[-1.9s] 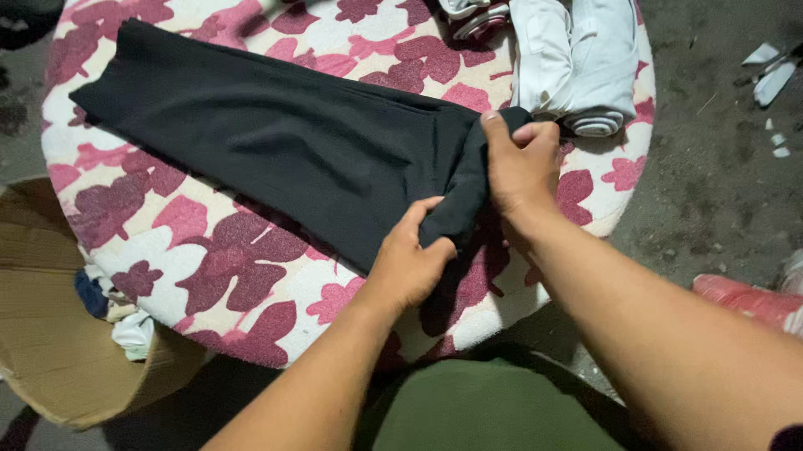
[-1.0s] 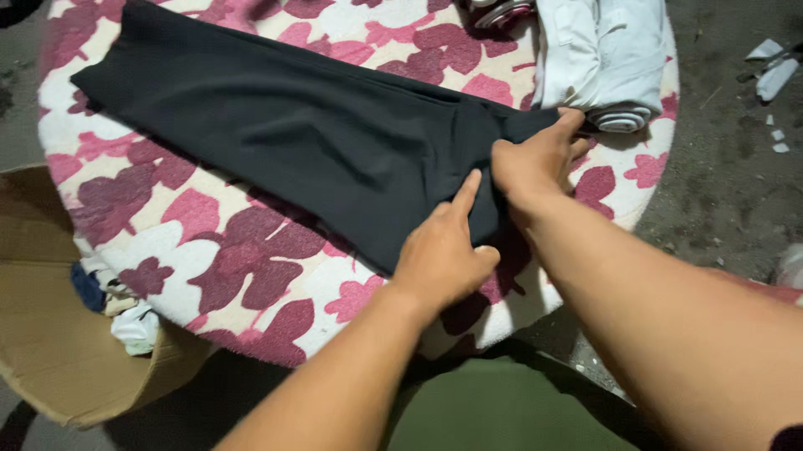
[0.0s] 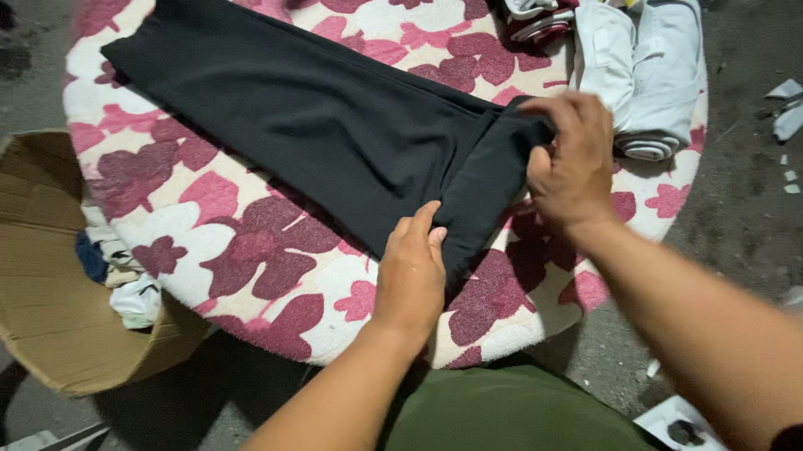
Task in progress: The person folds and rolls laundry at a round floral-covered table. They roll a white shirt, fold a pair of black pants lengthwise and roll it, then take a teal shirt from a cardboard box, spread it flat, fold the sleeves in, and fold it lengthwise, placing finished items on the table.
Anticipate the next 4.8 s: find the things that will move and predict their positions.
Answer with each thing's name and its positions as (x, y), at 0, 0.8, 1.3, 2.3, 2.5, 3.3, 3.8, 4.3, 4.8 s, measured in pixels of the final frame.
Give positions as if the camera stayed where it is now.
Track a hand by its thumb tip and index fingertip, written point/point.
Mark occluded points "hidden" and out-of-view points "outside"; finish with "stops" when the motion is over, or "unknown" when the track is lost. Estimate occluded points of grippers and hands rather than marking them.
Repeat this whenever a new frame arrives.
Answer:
black pants: (345, 138) (369, 159) (397, 172) (398, 170) (391, 178) (376, 173) (385, 170) (397, 179) (402, 196)
left hand: (441, 231)/(435, 204) (455, 305)/(426, 256) (461, 302)/(429, 272) (470, 307)/(426, 253) (438, 319)/(422, 258) (376, 275)/(349, 290) (386, 257)/(320, 255) (424, 293)/(390, 270) (406, 266)/(355, 253)
right hand: (541, 144)/(530, 106) (546, 234)/(491, 181) (564, 220)/(496, 192) (482, 178)/(482, 115) (520, 232)/(475, 185) (467, 160)/(488, 157) (490, 221)/(442, 176) (515, 184)/(482, 165) (479, 164)/(472, 97)

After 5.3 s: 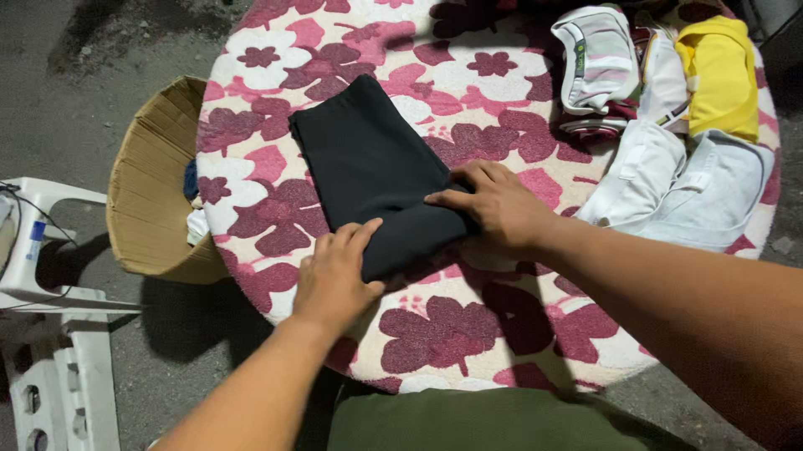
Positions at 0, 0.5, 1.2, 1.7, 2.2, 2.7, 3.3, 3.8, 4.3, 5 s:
black pants: (380, 188) (398, 217) (373, 207) (337, 164) (335, 168) (315, 169) (345, 219) (471, 207) (638, 133) (667, 45)
left hand: (379, 292)/(375, 218) (366, 309)/(348, 272) (349, 244)/(315, 232) (351, 219)/(342, 189) (331, 187)/(312, 159) (327, 213)/(331, 219) (352, 182)/(356, 158) (483, 161)/(475, 134) (592, 95)/(581, 79) (616, 68)/(598, 42)
right hand: (458, 254)/(425, 197) (476, 265)/(462, 237) (411, 281)/(383, 228) (371, 210)/(358, 157) (353, 235)/(335, 176) (340, 172)/(365, 156) (395, 196)/(370, 211) (507, 188)/(500, 190) (646, 111)/(610, 125) (655, 106)/(675, 81)

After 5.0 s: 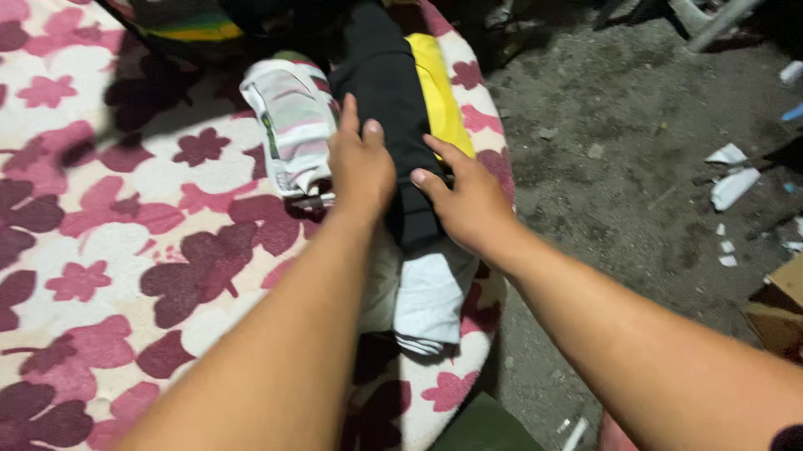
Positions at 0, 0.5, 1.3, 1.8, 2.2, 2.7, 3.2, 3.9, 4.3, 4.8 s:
black pants: (391, 119) (397, 107) (434, 148) stops
teal shirt: hidden hidden hidden outside outside outside (68, 347) outside outside outside
left hand: (375, 127)/(348, 99) (414, 145)/(363, 103) (232, 450)/(233, 395) outside outside outside outside outside outside outside
right hand: (416, 176)/(429, 135) (425, 178)/(441, 142) outside/(224, 417) outside outside outside (62, 375)/(77, 380) outside outside outside

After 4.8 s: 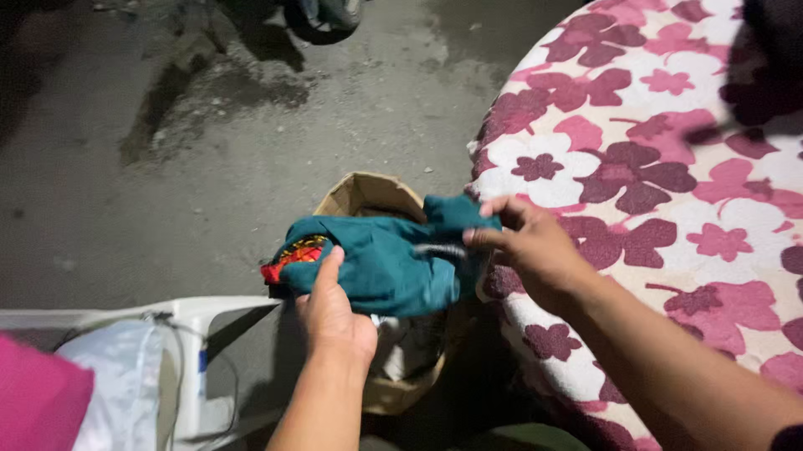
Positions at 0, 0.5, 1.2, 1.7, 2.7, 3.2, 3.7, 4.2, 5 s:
teal shirt: (383, 257) (426, 231) (529, 176) (666, 226) (691, 251) (689, 252) outside (726, 305) (782, 296)
red patterned garment: (295, 257) (342, 266) (393, 275) stops
left hand: (337, 247)/(328, 238) (382, 291)/(383, 277) (522, 157)/(516, 140) (548, 247)/(532, 254) (599, 213)/(595, 191) (670, 281)/(690, 239) (561, 130)/(587, 109) (721, 242)/(689, 269) (766, 295)/(771, 355)
right hand: (472, 237)/(480, 219) (506, 194)/(498, 142) (626, 208)/(646, 110) outside (747, 286)/(746, 281) (799, 186)/(793, 184) outside (769, 419)/outside outside

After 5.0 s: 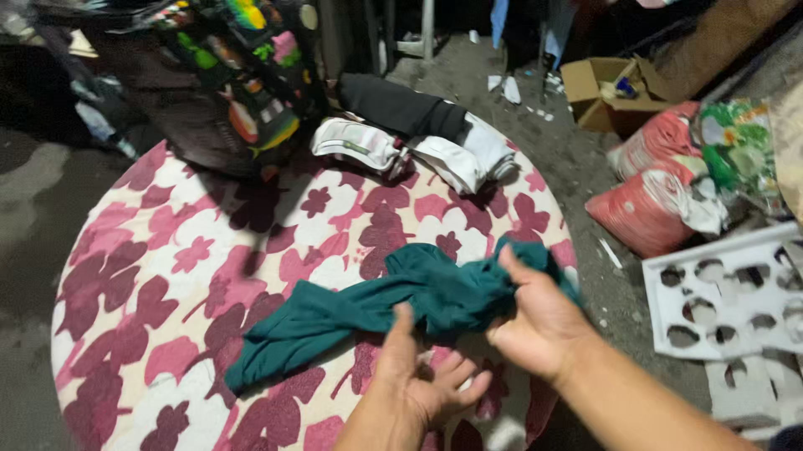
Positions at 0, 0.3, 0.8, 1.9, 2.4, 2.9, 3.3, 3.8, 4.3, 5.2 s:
teal shirt: (408, 304) (393, 308) (373, 313) (296, 136) (355, 274) (357, 306) (351, 265) (346, 297) (343, 296) (320, 318)
left hand: (408, 302)/(451, 323) (333, 271)/(334, 277) (424, 287)/(479, 319) outside (157, 450)/(186, 419) outside (88, 398)/(78, 405) (226, 427)/(239, 437) (183, 441)/(191, 447) (398, 289)/(362, 261)
right hand: (504, 252)/(477, 264) (468, 253)/(437, 270) (462, 284)/(438, 291) (510, 54)/(494, 55) (530, 261)/(515, 268) (570, 300)/(564, 300) (527, 134)/(516, 136) (509, 288)/(507, 298) (507, 277)/(512, 289) (506, 273)/(515, 270)

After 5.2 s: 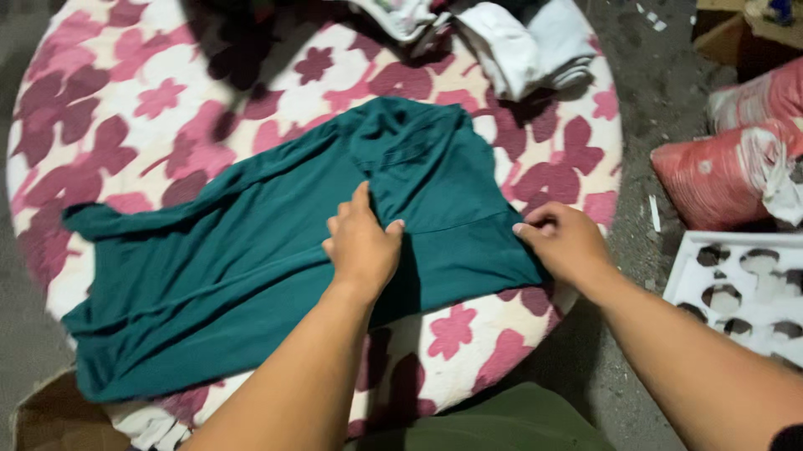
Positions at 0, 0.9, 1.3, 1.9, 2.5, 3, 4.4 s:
teal shirt: (307, 244) (346, 229) (333, 235) (296, 250) (326, 244) (326, 236) (267, 293)
left hand: (398, 229)/(363, 189) (405, 170)/(395, 160) (397, 175)/(387, 167) (403, 278)/(419, 272) (406, 260)/(418, 244) (256, 285)/(248, 255) (125, 372)/(96, 353)
right hand: (525, 230)/(535, 227) (479, 101)/(475, 95) (487, 134)/(493, 146) (468, 207)/(489, 205) (534, 241)/(545, 241) (479, 201)/(493, 201) (166, 362)/(163, 335)

